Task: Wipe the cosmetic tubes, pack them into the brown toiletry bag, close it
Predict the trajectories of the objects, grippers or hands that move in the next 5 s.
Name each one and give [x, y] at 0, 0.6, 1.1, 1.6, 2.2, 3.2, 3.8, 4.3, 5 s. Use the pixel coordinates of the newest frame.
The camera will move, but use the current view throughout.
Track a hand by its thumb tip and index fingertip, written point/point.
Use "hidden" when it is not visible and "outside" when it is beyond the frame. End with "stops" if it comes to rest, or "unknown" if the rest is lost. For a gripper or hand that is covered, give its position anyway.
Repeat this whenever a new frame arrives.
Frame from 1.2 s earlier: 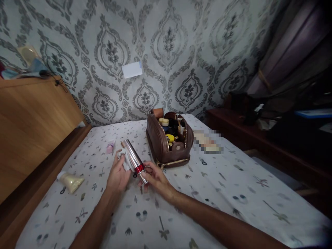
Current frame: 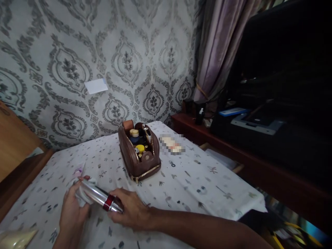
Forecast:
silver cosmetic bottle with red band: [101, 196] [93, 198] [107, 178] [107, 173] [107, 164] [159, 126] [150, 131] [138, 136] [133, 138]
white-grey wiping cloth: [83, 193] [80, 197] [101, 195] [103, 188] [101, 181] [117, 152] [110, 179] [109, 181] [109, 182]
left hand: [84, 179]/[84, 178] [77, 176]/[83, 173] [107, 183]/[104, 182] [114, 179]/[109, 174] [109, 175]/[101, 170] [123, 149]/[120, 145] [115, 167]/[112, 165] [115, 170]/[112, 169] [115, 171]/[113, 170]
right hand: [109, 219]/[107, 200] [106, 229]/[104, 205] [109, 206]/[112, 190] [117, 190]/[115, 189] [124, 179]/[118, 183] [165, 137]/[160, 144] [155, 128]/[156, 133] [136, 131]/[136, 131] [132, 137]/[133, 135]

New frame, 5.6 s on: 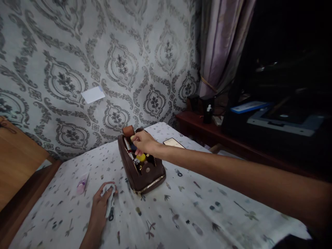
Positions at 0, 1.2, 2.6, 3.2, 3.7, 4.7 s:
pink and white cosmetic tube: [82, 185] [82, 185] [117, 200] [116, 198] stops
white-grey wiping cloth: [109, 198] [94, 186] [93, 214] [95, 213] stops
left hand: [115, 186]/[113, 183] [97, 182]/[99, 183] [96, 196]/[100, 191] [96, 199]/[99, 188] [96, 199]/[97, 189] [92, 196]/[96, 191]
right hand: [134, 144]/[130, 145] [100, 229]/[104, 233] [102, 218]/[105, 207] [105, 212]/[106, 207] [106, 215]/[106, 204] [104, 213]/[107, 202]

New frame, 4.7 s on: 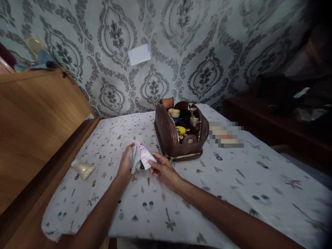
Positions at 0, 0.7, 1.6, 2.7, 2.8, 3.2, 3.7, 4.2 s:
pink and white cosmetic tube: [144, 156] [150, 152] [142, 151] [145, 150] [145, 150] [145, 151] [144, 152] [146, 155]
white-grey wiping cloth: [135, 160] [142, 157] [126, 151] [137, 157] [137, 156] [136, 155] [132, 157] [135, 152]
left hand: [133, 146]/[135, 145] [147, 157]/[146, 145] [120, 141]/[128, 142] [138, 156]/[139, 146] [140, 153]/[139, 145] [136, 151]/[136, 146] [131, 146]/[133, 146] [135, 153]/[139, 145]
right hand: [147, 161]/[146, 155] [144, 162]/[147, 157] [152, 154]/[154, 153] [147, 160]/[150, 155] [149, 157]/[149, 153] [150, 160]/[149, 152] [149, 159]/[151, 150] [149, 161]/[151, 158]

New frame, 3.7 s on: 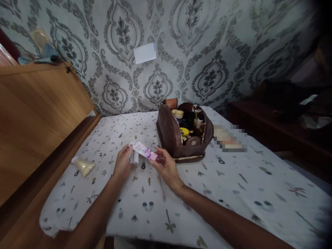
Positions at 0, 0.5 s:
left hand: [133, 145]/[134, 145] [137, 153]/[141, 145]
right hand: [151, 159]/[153, 150] [151, 161]/[152, 158]

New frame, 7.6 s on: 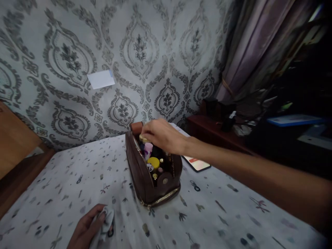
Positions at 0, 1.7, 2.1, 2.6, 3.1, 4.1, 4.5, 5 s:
cream tube with white cap: hidden outside [111, 221] [118, 240] outside [114, 227] [114, 240] [107, 223]
white-grey wiping cloth: [105, 223] hidden [96, 229] [96, 222] outside [99, 223] [101, 228] [100, 224]
left hand: [107, 208]/[108, 207] [35, 236]/[27, 242] [107, 215]/[110, 215] [105, 207]/[111, 205] [103, 220]/[94, 242] [103, 212]/[111, 198] [116, 229]/[119, 216] unknown
right hand: [146, 134]/[147, 142] [105, 248]/[103, 236] [110, 235]/[108, 207] [117, 231]/[109, 224] outside [114, 242]/[117, 211] [118, 232]/[120, 211] [123, 231]/[128, 210]

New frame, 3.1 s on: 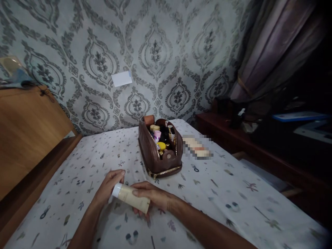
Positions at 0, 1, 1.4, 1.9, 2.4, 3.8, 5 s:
cream tube with white cap: [132, 197] [133, 178] [133, 186] [129, 173] [129, 167] [129, 174] [129, 169]
white-grey wiping cloth: [112, 196] [122, 176] [124, 178] [123, 177] [122, 175] [119, 165] [123, 174]
left hand: [126, 171]/[120, 185] [125, 168]/[130, 164] [134, 178]/[135, 176] unknown
right hand: [132, 193]/[126, 198] [134, 183]/[134, 172] [136, 178]/[136, 172] [140, 176]/[142, 171] [134, 179]/[138, 174] [131, 184]/[130, 172] [136, 177]/[133, 169]

